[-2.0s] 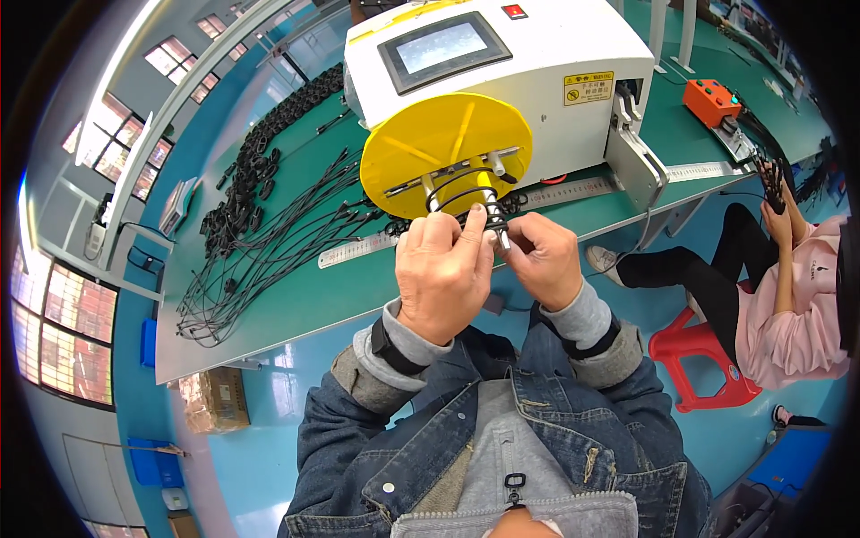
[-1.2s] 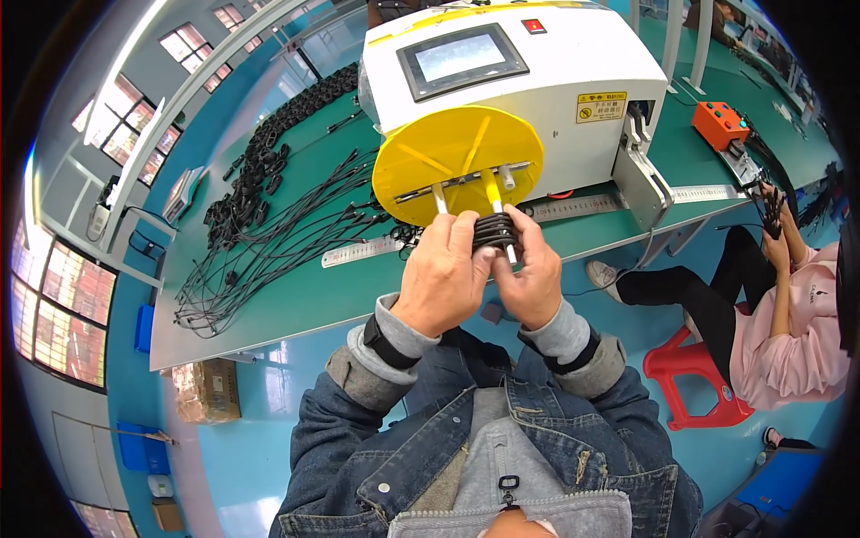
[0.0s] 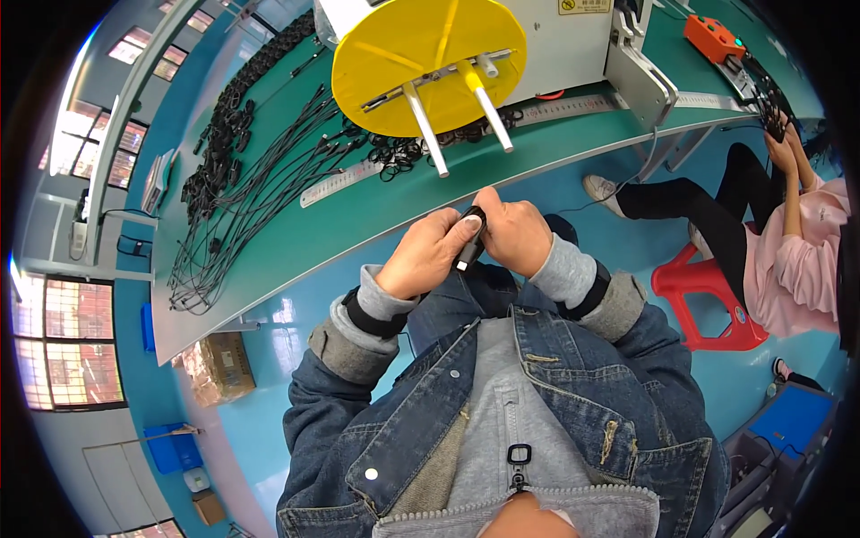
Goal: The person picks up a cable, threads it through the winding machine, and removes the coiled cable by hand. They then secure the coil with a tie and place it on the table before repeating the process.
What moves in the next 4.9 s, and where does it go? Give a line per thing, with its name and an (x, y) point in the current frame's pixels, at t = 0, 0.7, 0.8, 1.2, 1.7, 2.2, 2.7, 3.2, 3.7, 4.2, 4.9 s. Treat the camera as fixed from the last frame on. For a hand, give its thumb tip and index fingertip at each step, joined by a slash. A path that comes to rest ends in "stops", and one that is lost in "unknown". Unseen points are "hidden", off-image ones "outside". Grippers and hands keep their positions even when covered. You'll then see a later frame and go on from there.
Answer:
black cable: (472, 237) (476, 239) (476, 246) (467, 253) (438, 248) (383, 222) (425, 229) (450, 239) (440, 229) (410, 277) hidden
black elastic tie: hidden hidden hidden hidden hidden (414, 215) (457, 243) hidden hidden hidden hidden
left hand: (475, 219)/(470, 246) (491, 231)/(494, 248) (498, 269)/(490, 266) (481, 278)/(473, 273) (462, 268)/(459, 266) (413, 223)/(405, 213) (448, 239)/(445, 228) (469, 259)/(463, 223) (421, 225)/(459, 209) (443, 292)/(435, 279) (237, 198)/(222, 204)
right hand: (475, 222)/(486, 207) (481, 233)/(491, 219) (481, 241)/(489, 228) (468, 255)/(457, 236) (453, 232)/(441, 210) (420, 210)/(423, 222) (471, 247)/(458, 248) (452, 250)/(444, 222) (481, 210)/(475, 215) (389, 283)/(405, 269) (469, 265)/(479, 262)

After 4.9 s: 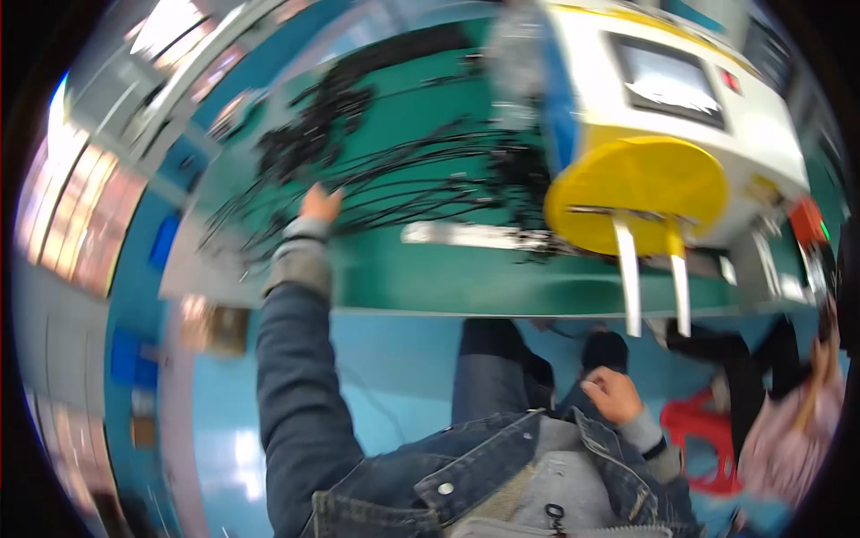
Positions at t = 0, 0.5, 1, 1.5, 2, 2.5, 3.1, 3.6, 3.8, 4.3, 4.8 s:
black cable: hidden hidden (317, 162) (195, 183) (286, 280) (555, 413) (734, 282) (712, 218) (715, 221) (710, 215) (732, 271)
left hand: (331, 193)/(307, 190) (371, 180)/(359, 172) (305, 140)/(308, 145) (182, 228)/(196, 223) (240, 383)/(261, 385) (295, 461)/(318, 449) (702, 287)/(702, 265) (706, 229)/(703, 216) (707, 231)/(704, 219) (688, 241)/(687, 222) (697, 298)/(697, 270)
right hand: (585, 389)/(591, 388) (607, 384)/(613, 385) (596, 406)/(601, 403) outside unknown

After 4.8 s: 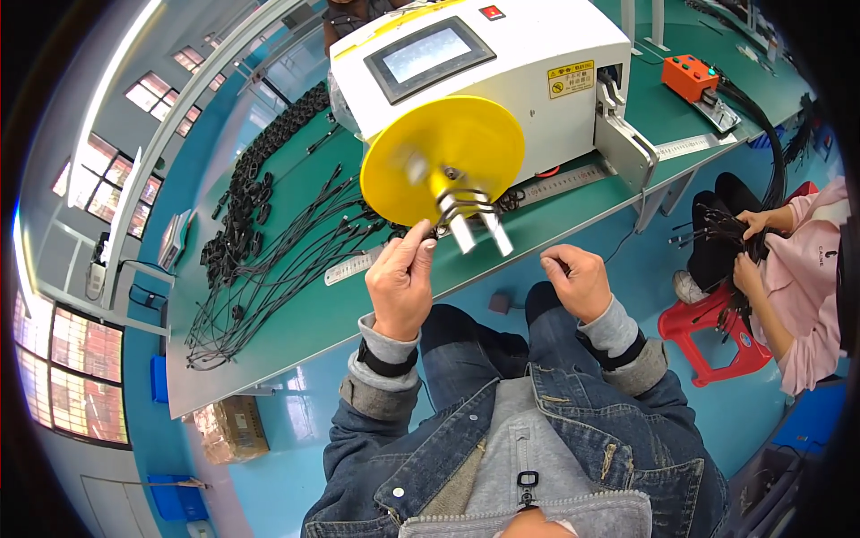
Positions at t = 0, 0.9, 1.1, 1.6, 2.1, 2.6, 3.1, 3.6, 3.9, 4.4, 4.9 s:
black cable: (464, 207) (502, 200) (497, 202) (493, 198) (505, 221) (488, 302) (491, 310) (495, 320) (496, 318) (493, 322) (493, 299)
left hand: (432, 242)/(425, 226) (492, 230)/(475, 188) (479, 222)/(451, 172) (484, 218)/(462, 178) (501, 239)/(488, 217) (473, 290)/(486, 285) (489, 292)/(498, 303) (515, 327)/(507, 337) (510, 328)/(499, 339) (507, 338)/(499, 341) (514, 308)/(511, 308)
right hand: (548, 261)/(548, 256) (513, 227)/(525, 212) (510, 218)/(524, 167) (492, 226)/(502, 167) (503, 233)/(521, 208) (504, 288)/(506, 274) (502, 294)/(502, 280) (504, 311)/(506, 298) (495, 321)/(492, 311) (496, 319)/(502, 309) (536, 198)/(535, 188)

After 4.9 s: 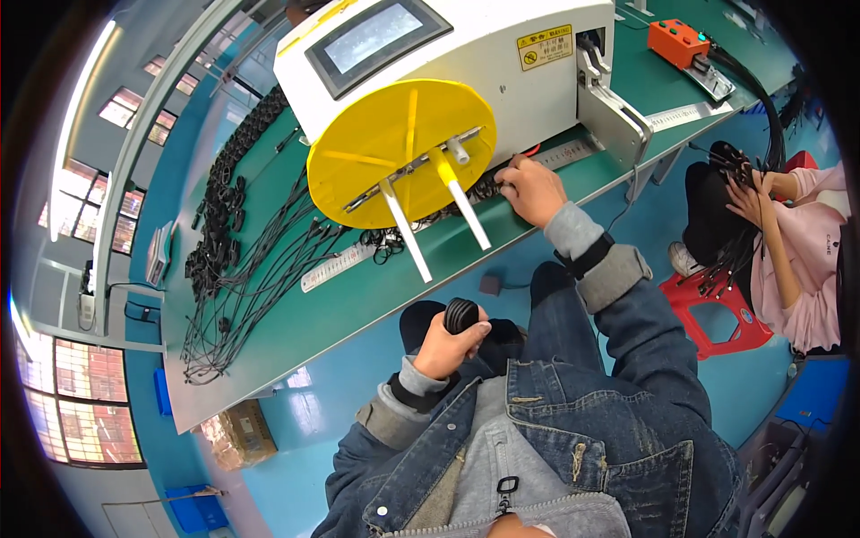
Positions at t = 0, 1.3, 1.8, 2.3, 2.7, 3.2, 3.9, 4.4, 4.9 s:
black cable: (461, 316) (457, 309) (459, 311) (440, 318) (441, 341) (396, 375) hidden hidden hidden
black cable: hidden hidden hidden hidden hidden hidden (264, 306) (302, 350) (405, 255)
black elastic tie: (499, 182) (459, 288) (447, 291) hidden hidden hidden hidden hidden hidden
left hand: (486, 325)/(482, 324) (471, 317)/(461, 302) (481, 317)/(455, 279) (415, 313)/(461, 291) (464, 375)/(462, 331) (409, 385)/(406, 383) (265, 294)/(261, 291) (287, 349)/(281, 340) (390, 270)/(386, 255)
right hand: (506, 191)/(504, 179) (474, 317)/(462, 289) (459, 334)/(453, 293) (475, 284)/(468, 283) (421, 343)/(442, 322) (386, 385)/(403, 367) (447, 364)/(454, 356) (452, 325)/(458, 281) (492, 243)/(480, 214)

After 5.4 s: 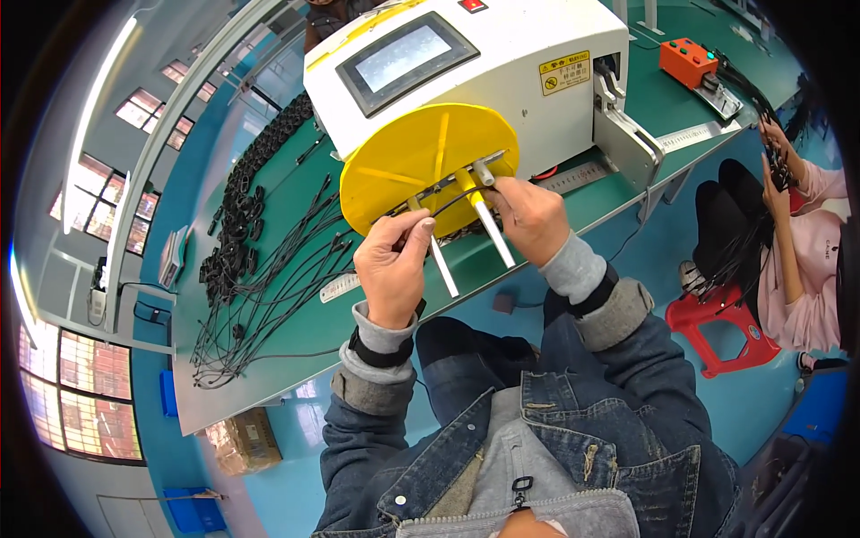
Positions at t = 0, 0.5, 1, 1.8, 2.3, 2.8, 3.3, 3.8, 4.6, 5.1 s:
black cable: (446, 204) (440, 200) (433, 230) (463, 241) (494, 238) (487, 234) (501, 265) (490, 336) (496, 339) (497, 353)
left hand: (428, 224)/(425, 214) (418, 227)/(417, 217) (405, 271)/(394, 253) (455, 268)/(449, 237) (475, 260)/(450, 210) (485, 261)/(457, 220) (498, 288)/(474, 257) (485, 325)/(490, 318) (517, 346)/(510, 357) (512, 372)/(504, 374)
right hand: (492, 197)/(498, 189) (536, 228)/(544, 222) (533, 276)/(537, 274) (528, 273)/(532, 267) (511, 252)/(526, 180) (490, 266)/(499, 200) (496, 273)/(510, 247) (502, 315)/(504, 301) (504, 329)/(503, 315) (498, 353)/(499, 340)

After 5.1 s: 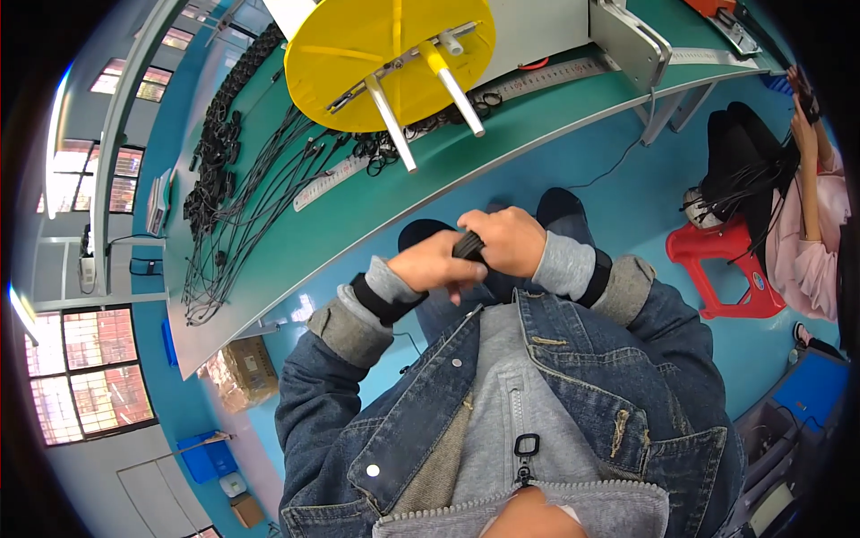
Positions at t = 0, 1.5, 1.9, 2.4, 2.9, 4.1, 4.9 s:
black cable: (468, 246) (406, 184) (420, 145) (405, 148) (416, 168) (458, 209) (422, 202)
black elastic tie: hidden (450, 174) (442, 167) (433, 160) (447, 177) (445, 187) hidden
left hand: (486, 270)/(478, 274) (440, 184)/(434, 169) (448, 159)/(441, 153) (431, 156)/(424, 148) (441, 171)/(436, 162) (477, 231)/(452, 181) (421, 226)/(453, 201)
right hand: (470, 247)/(472, 231) (463, 162)/(459, 174) (474, 127)/(478, 127) (503, 106)/(503, 99) (444, 194)/(454, 189) (455, 238)/(443, 178) (467, 174)/(469, 182)

